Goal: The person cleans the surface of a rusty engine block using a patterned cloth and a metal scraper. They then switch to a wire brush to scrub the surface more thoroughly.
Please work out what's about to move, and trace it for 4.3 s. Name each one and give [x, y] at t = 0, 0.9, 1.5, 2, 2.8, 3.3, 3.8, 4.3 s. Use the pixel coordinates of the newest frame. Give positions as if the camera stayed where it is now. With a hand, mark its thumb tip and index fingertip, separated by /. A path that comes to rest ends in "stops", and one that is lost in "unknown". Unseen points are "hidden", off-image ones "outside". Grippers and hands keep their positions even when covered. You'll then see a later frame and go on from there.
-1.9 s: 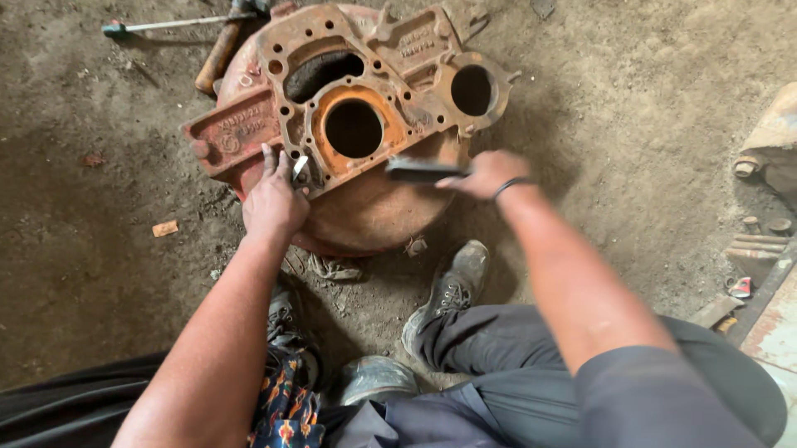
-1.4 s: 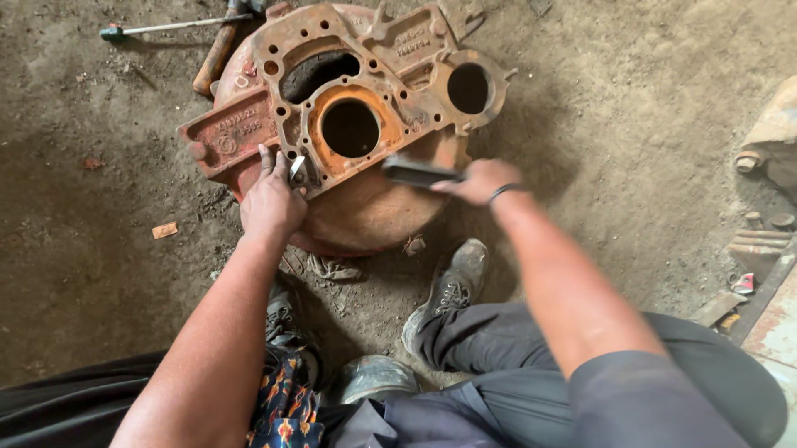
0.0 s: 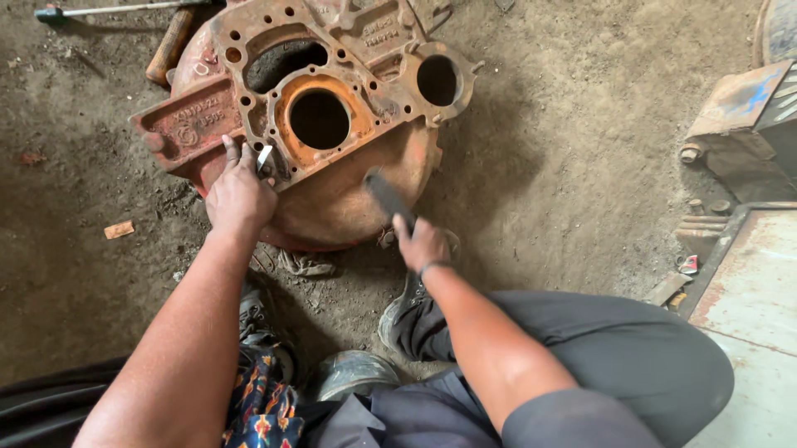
black wire brush: [390, 202] [348, 224] [368, 205] [359, 187] [348, 196] [351, 198] [326, 228] [331, 232]
right hand: [398, 210]/[415, 224] [361, 240]/[384, 244] [384, 216]/[402, 223] [373, 202]/[393, 211] [350, 213]/[372, 235] [359, 214]/[378, 237] [343, 239]/[360, 248] [347, 241]/[370, 250]

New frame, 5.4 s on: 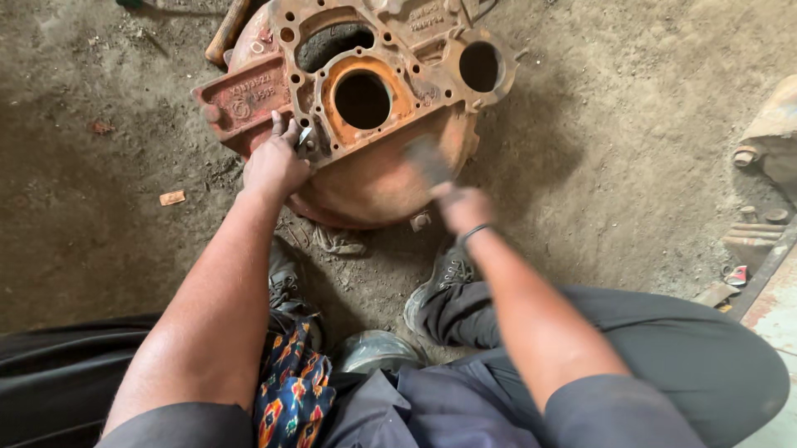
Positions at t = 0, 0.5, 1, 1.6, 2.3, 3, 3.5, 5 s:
black wire brush: [430, 167] [362, 196] [377, 207] [375, 228] [376, 205] [364, 247] [406, 239] [463, 194]
right hand: [438, 189]/[449, 205] [370, 215]/[389, 230] [389, 223]/[403, 243] [390, 239]/[406, 242] [386, 218]/[403, 228] [379, 255]/[402, 259] [420, 249]/[443, 241] [469, 203]/[491, 204]

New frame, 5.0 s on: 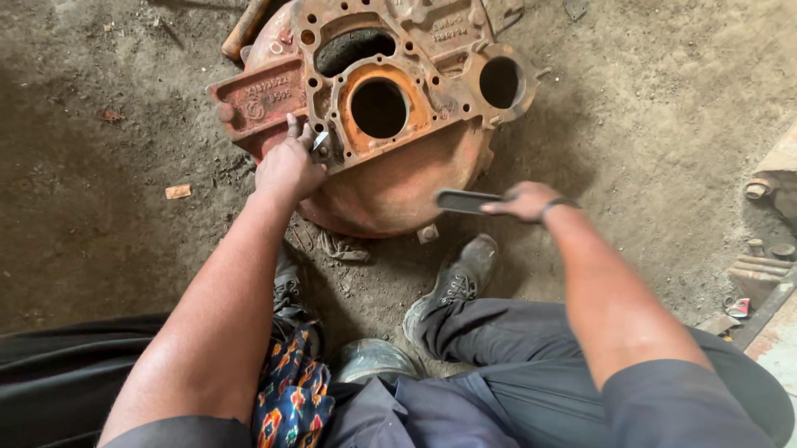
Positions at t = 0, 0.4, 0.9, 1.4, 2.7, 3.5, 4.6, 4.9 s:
black wire brush: [472, 203] [455, 191] [478, 179] [465, 160] [411, 189] [375, 215] [445, 204] [386, 217]
right hand: [479, 212]/[499, 214] [466, 202]/[479, 199] [489, 172]/[514, 185] [477, 158]/[499, 180] [445, 186]/[450, 204] [396, 216]/[413, 229] [452, 199]/[474, 205] [407, 212]/[428, 210]

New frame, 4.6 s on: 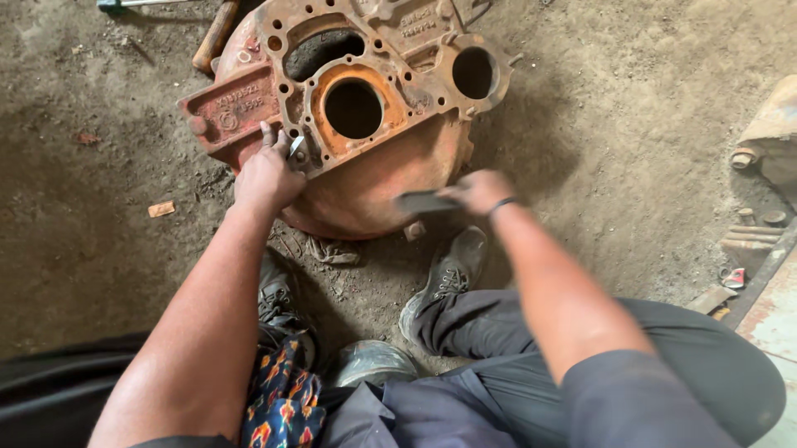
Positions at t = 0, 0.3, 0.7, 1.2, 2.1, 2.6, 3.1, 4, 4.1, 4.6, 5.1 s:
black wire brush: [431, 202] [372, 219] [426, 209] [407, 213] [442, 177] [439, 178] [451, 171] [395, 214] [361, 220] [375, 230] [360, 241]
right hand: [437, 196]/[461, 201] [392, 213]/[414, 209] [437, 205]/[464, 201] [423, 206]/[445, 201] [454, 170]/[469, 178] [453, 178]/[460, 182] [457, 169]/[471, 178] [407, 210]/[430, 207] [381, 220]/[408, 213] [397, 228]/[419, 210] [383, 232]/[408, 214]

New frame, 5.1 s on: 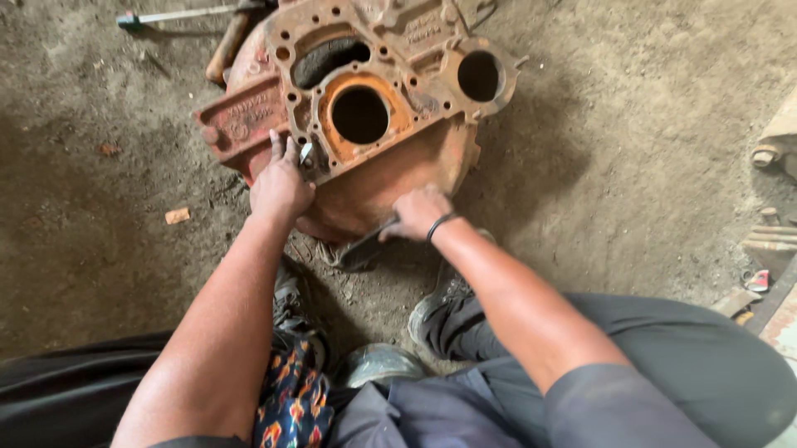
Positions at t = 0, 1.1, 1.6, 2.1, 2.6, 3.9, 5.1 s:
black wire brush: [369, 245] [442, 173] [423, 215] [430, 219] [409, 217] [406, 232] [360, 197]
right hand: [391, 236]/[416, 217] [458, 172]/[475, 185] [435, 211]/[461, 201] [441, 215]/[466, 205] [423, 216]/[445, 214] [414, 237]/[433, 249] [376, 208]/[394, 220]

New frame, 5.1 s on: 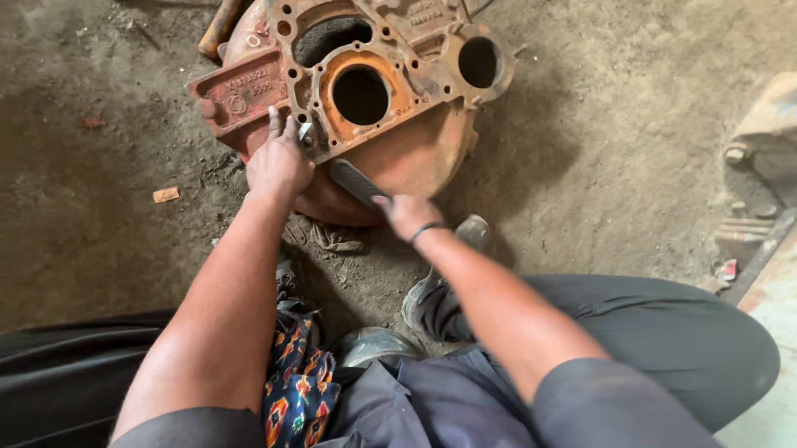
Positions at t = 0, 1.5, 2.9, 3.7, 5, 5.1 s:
black wire brush: [360, 185] [390, 202] [374, 193] [392, 186] [437, 190] [463, 191]
right hand: [376, 197]/[392, 210] [405, 205]/[418, 215] [391, 201]/[412, 209] [405, 190]/[424, 203] [450, 192]/[465, 201] [467, 192]/[481, 200]

